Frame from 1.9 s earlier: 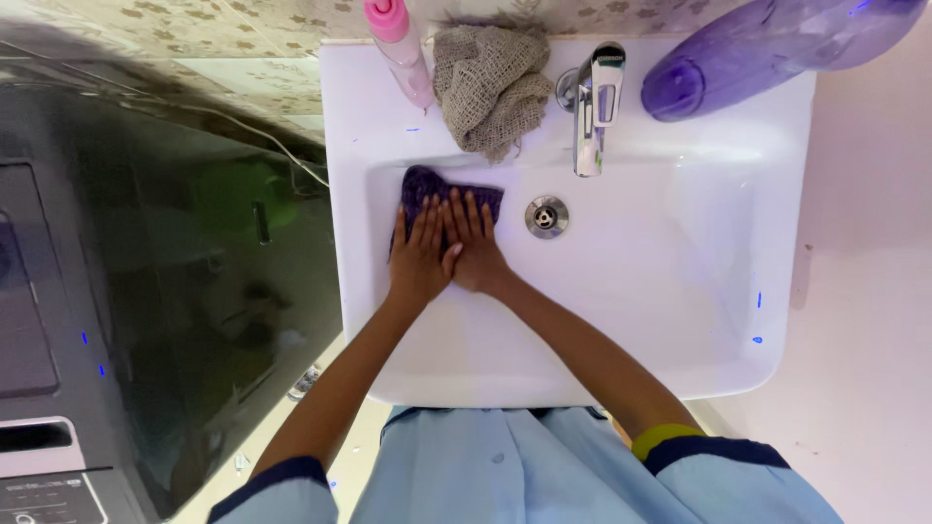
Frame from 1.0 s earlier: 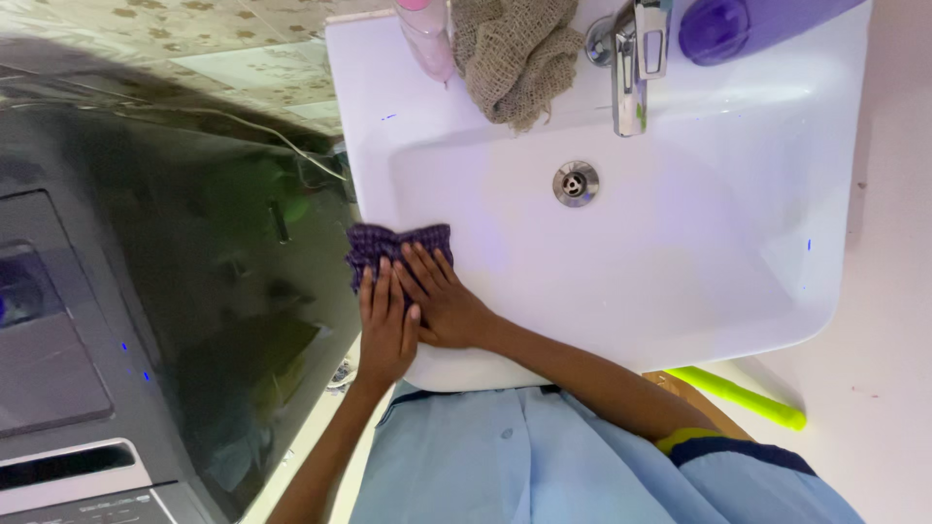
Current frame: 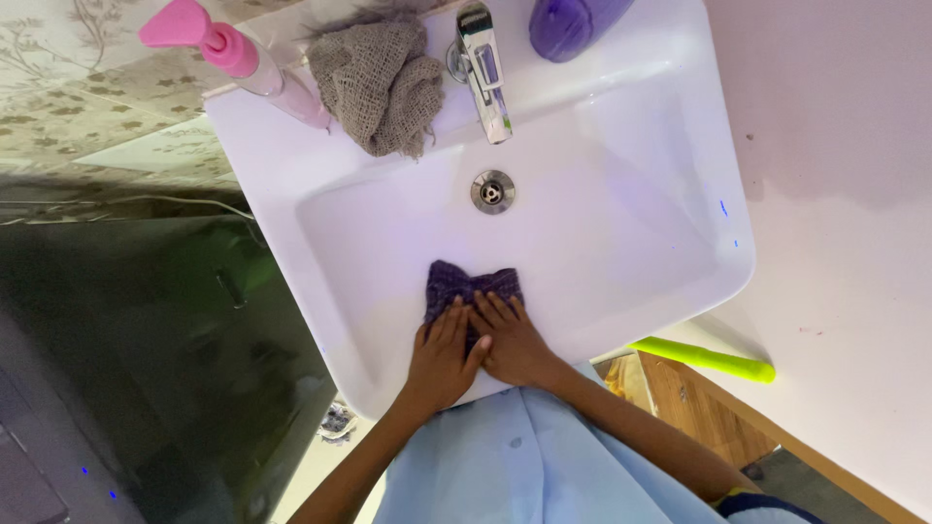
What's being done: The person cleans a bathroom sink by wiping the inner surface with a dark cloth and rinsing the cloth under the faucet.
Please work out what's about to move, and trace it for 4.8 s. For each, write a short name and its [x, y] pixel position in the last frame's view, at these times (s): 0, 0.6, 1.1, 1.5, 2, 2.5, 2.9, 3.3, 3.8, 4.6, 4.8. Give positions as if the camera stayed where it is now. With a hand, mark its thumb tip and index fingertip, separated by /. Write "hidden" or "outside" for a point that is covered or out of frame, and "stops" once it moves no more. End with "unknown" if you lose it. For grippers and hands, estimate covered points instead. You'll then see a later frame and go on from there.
dark purple checked cloth: [472, 301] [565, 166] [613, 279] [555, 144] [671, 192] [515, 292] [496, 339] [483, 296] [376, 364] [337, 307] [336, 295]
left hand: [483, 342]/[461, 306] [580, 201]/[557, 162] [627, 316]/[603, 276] [576, 173]/[550, 140] [693, 256]/[679, 202] [545, 332]/[515, 299] [512, 331]/[502, 320] [486, 291]/[482, 256] [384, 386]/[340, 358] [348, 324]/[321, 288] [343, 307]/[310, 277]
right hand: [479, 350]/[471, 306] [570, 198]/[569, 161] [611, 313]/[618, 274] [570, 168]/[561, 130] [685, 246]/[695, 202] [524, 331]/[528, 292] [526, 363]/[520, 331] [485, 294]/[489, 265] [372, 403]/[351, 360] [349, 329]/[340, 290] [346, 313]/[329, 280]

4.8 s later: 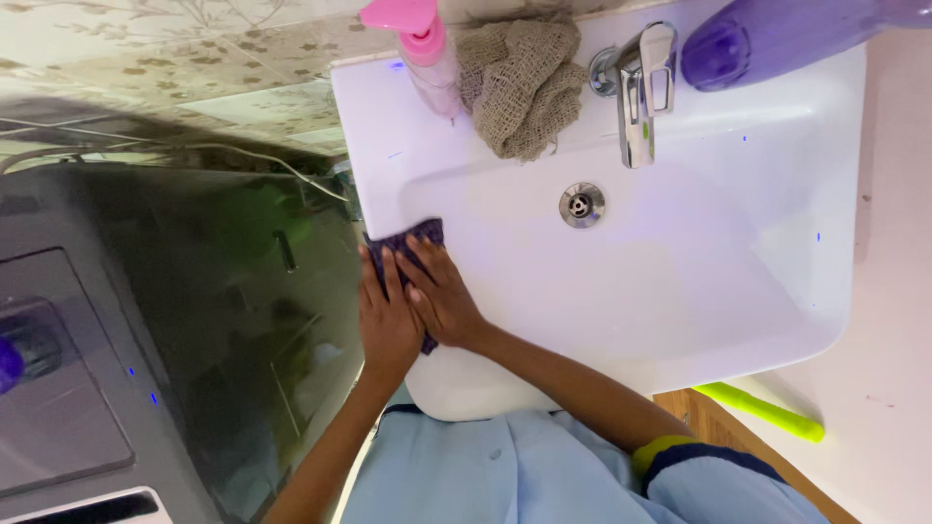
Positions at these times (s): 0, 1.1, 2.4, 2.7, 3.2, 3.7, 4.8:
dark purple checked cloth: [408, 272] [651, 197] [471, 350] [494, 201] [538, 320] [562, 207] [708, 186]
left hand: [412, 286]/[385, 249] [661, 214]/[675, 173] [492, 362]/[473, 321] [508, 218]/[499, 174] [560, 342]/[549, 296] [580, 238]/[574, 192] [746, 213]/[753, 171]
right hand: [414, 292]/[403, 256] [665, 220]/[684, 186] [499, 368]/[487, 332] [509, 226]/[507, 187] [569, 348]/[565, 309] [584, 237]/[589, 199] [754, 215]/[764, 180]

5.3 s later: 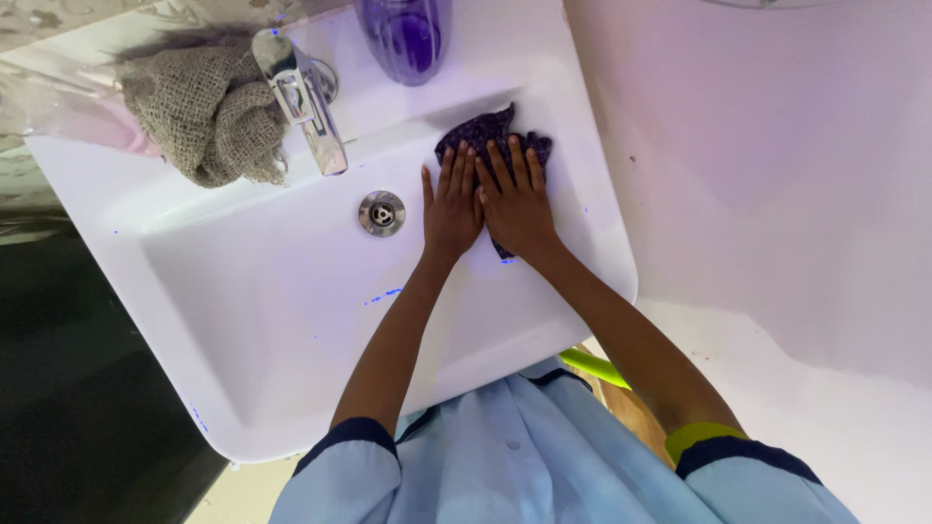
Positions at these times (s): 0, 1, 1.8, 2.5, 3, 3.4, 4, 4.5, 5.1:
dark purple checked cloth: [494, 163] [365, 408] [277, 422] [362, 394] [306, 313] [336, 328] [316, 286] [349, 329] [326, 276]
left hand: [479, 193]/[469, 155] [315, 418]/[315, 406] outside/[115, 319] [312, 399]/[344, 405] [240, 353]/[253, 339] [310, 376]/[299, 378] [236, 323]/[235, 312] [343, 316]/[329, 284] [326, 274]/[306, 236]
right hand: [483, 197]/[481, 162] [410, 376]/[402, 355] [387, 417]/[347, 386] [375, 420]/[391, 328] [391, 334]/[403, 303] [392, 360]/[407, 339] [398, 299]/[401, 273] [362, 313]/[353, 286] [329, 279]/[323, 242]

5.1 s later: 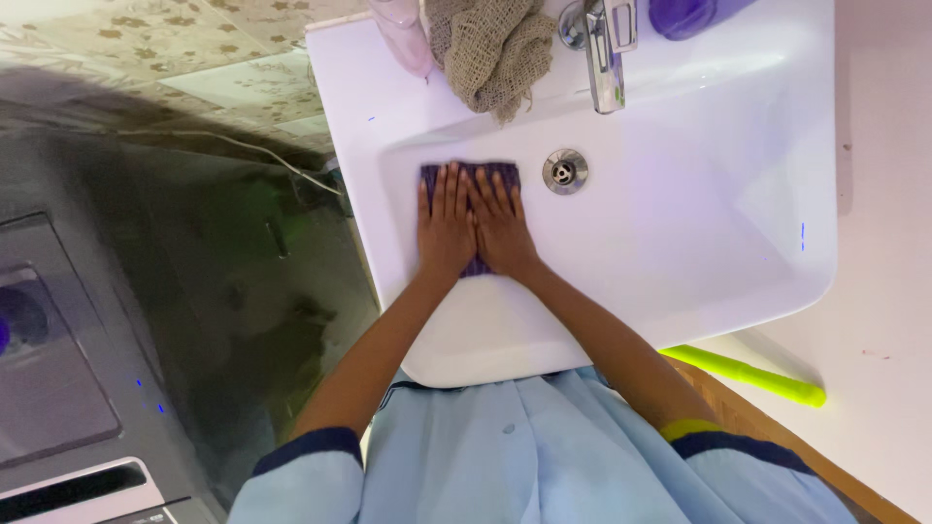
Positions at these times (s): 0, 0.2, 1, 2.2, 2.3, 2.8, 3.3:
dark purple checked cloth: [470, 213] [472, 189] [384, 233] [672, 167] [662, 190] [445, 306] [541, 288]
left hand: [471, 211]/[460, 171] [475, 190]/[465, 150] [372, 246]/[346, 209] [669, 188]/[664, 150] [654, 212]/[652, 174] [455, 328]/[436, 296] [539, 307]/[531, 275]
right hand: [473, 216]/[473, 179] [478, 193]/[477, 157] [379, 250]/[371, 205] [673, 192]/[686, 154] [652, 219]/[668, 182] [460, 343]/[453, 299] [538, 321]/[546, 282]

